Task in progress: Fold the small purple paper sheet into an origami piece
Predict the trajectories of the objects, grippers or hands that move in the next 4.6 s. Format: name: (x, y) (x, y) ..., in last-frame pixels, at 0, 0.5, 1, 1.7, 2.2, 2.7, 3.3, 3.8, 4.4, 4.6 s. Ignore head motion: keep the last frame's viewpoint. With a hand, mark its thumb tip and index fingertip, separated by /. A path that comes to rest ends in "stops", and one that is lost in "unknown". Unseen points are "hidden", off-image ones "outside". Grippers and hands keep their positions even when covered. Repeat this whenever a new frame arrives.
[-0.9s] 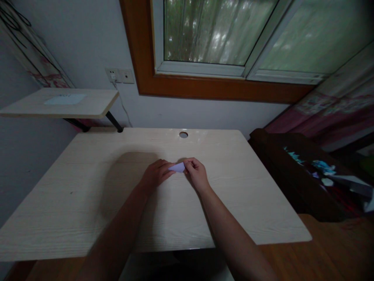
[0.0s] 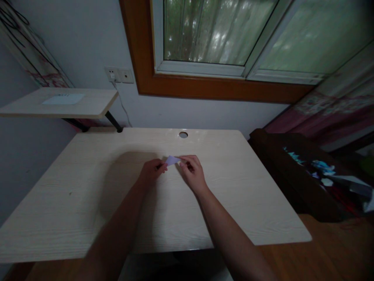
small purple origami paper: (172, 161) (172, 163) (172, 163) (170, 162) (172, 164) (171, 166) (169, 165) (168, 162) (164, 165) (162, 161)
left hand: (167, 165)/(166, 170) (168, 166)/(167, 172) (167, 166)/(167, 172) (166, 165)/(165, 171) (167, 167)/(166, 172) (168, 167)/(168, 173) (164, 162)/(163, 165) (163, 161)/(162, 163) (165, 164)/(166, 151) (161, 160)/(161, 150)
right hand: (182, 164)/(180, 158) (180, 166)/(177, 160) (179, 167)/(176, 160) (179, 168)/(175, 161) (176, 169)/(174, 166) (176, 171)/(173, 170) (176, 170)/(173, 167) (175, 168)/(171, 170) (168, 166)/(172, 169) (167, 162)/(169, 165)

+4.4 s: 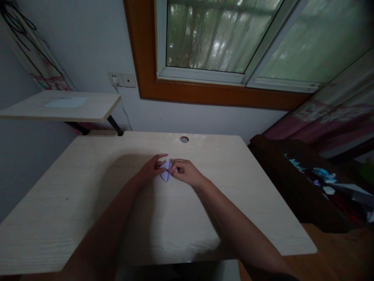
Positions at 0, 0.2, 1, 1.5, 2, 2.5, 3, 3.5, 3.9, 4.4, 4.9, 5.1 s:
small purple origami paper: (166, 170) (164, 167) (169, 161) (170, 160) (168, 157) (169, 157) (170, 158) (170, 159) (171, 160) stops
left hand: (167, 170)/(168, 156) (162, 165)/(162, 154) (160, 160)/(163, 152) (163, 166)/(166, 161) (159, 160)/(162, 159) (163, 162)/(162, 161) (162, 161)/(162, 160) (164, 163)/(163, 163) (165, 164)/(164, 165) (163, 162)/(163, 157) (166, 165)/(165, 160) (166, 166)/(166, 159)
right hand: (170, 172)/(174, 175) (169, 167)/(171, 171) (176, 158)/(176, 162) (177, 158)/(177, 161) (174, 163)/(170, 157) (173, 162)/(172, 159) (170, 166)/(169, 160) (173, 161)/(172, 164) (174, 161)/(173, 163) (168, 172)/(167, 166) (169, 166)/(170, 166) (170, 164)/(173, 167)

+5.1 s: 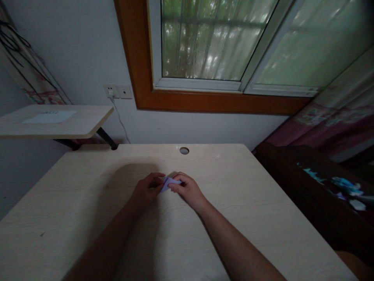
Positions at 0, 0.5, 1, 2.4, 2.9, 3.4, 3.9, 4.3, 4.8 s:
left hand: (164, 186)/(164, 177) (164, 187)/(165, 179) (164, 187)/(166, 181) (164, 188)/(166, 180) (165, 188)/(166, 184) (166, 187)/(166, 186) (166, 187)/(165, 188) (166, 187)/(166, 183) (166, 188)/(168, 183)
right hand: (169, 185)/(172, 189) (168, 188)/(173, 189) (169, 188)/(173, 181) (170, 185)/(171, 181) (170, 186)/(171, 181) (169, 187)/(171, 182) (169, 188)/(170, 182) (170, 187)/(172, 180) (172, 185)/(174, 178)

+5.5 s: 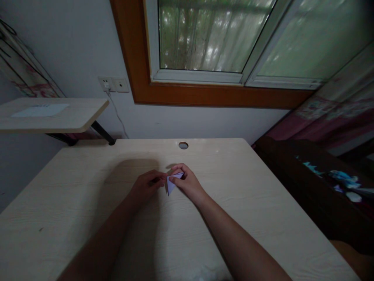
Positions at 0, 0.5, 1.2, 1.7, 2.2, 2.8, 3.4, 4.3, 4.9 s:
small purple origami paper: (172, 182) (170, 184) (166, 177) (164, 173) (164, 173) (163, 172) (164, 172) (169, 176) (168, 177)
left hand: (164, 182)/(166, 178) (165, 182)/(164, 184) (159, 175)/(158, 179) (156, 172)/(156, 176) (156, 172)/(155, 175) (155, 172)/(155, 175) (156, 172)/(156, 176) (163, 179)/(161, 182) (164, 180)/(162, 182)
right hand: (170, 179)/(172, 170) (168, 183)/(169, 173) (174, 171)/(178, 163) (172, 173)/(178, 163) (169, 177)/(174, 165) (166, 182)/(171, 167) (164, 183)/(170, 168) (167, 179)/(169, 171) (167, 180)/(171, 169)

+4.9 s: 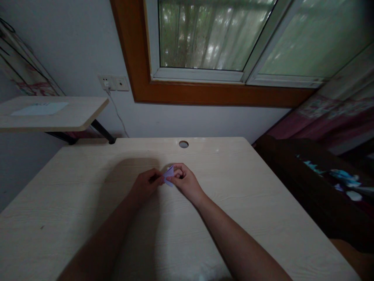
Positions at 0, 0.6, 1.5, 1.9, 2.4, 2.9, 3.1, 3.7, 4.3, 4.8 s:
small purple origami paper: (168, 176) (170, 181) (170, 182) (170, 183) (170, 178) (173, 174) (173, 174) (171, 176) (170, 179) (171, 181)
left hand: (164, 178)/(162, 181) (164, 183)/(163, 186) (164, 184)/(162, 187) (166, 184)/(163, 187) (163, 180)/(161, 183) (162, 178)/(165, 170) (163, 179)/(168, 172) (164, 178)/(166, 174) (165, 180)/(162, 185) (165, 182)/(162, 187)
right hand: (167, 178)/(171, 168) (174, 172)/(179, 163) (179, 166)/(181, 160) (175, 171)/(176, 164) (168, 178)/(172, 162) (172, 175)/(176, 162) (172, 174)/(176, 162) (170, 177)/(173, 164) (170, 176)/(173, 165) (177, 170)/(181, 161)

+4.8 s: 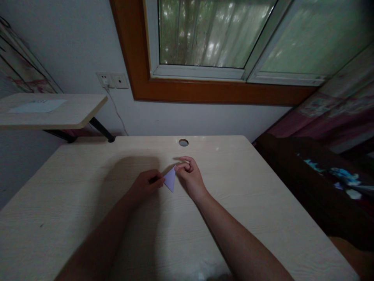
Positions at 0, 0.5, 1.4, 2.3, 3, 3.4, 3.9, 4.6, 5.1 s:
small purple origami paper: (170, 180) (168, 174) (167, 180) (164, 185) (160, 173) (164, 179) (165, 180) stops
left hand: (164, 180)/(161, 185) (163, 176)/(161, 181) (163, 177)/(161, 181) (163, 176)/(160, 180) (152, 166)/(152, 169) (162, 175)/(160, 176) (162, 177)/(162, 179) (163, 175)/(163, 175) (164, 178)/(163, 181)
right hand: (176, 169)/(181, 159) (170, 172)/(169, 171) (169, 175)/(167, 176) (168, 180)/(166, 181) (171, 171)/(170, 169) (170, 175)/(169, 176) (169, 177)/(169, 178) (172, 176)/(172, 177) (168, 178)/(167, 180)

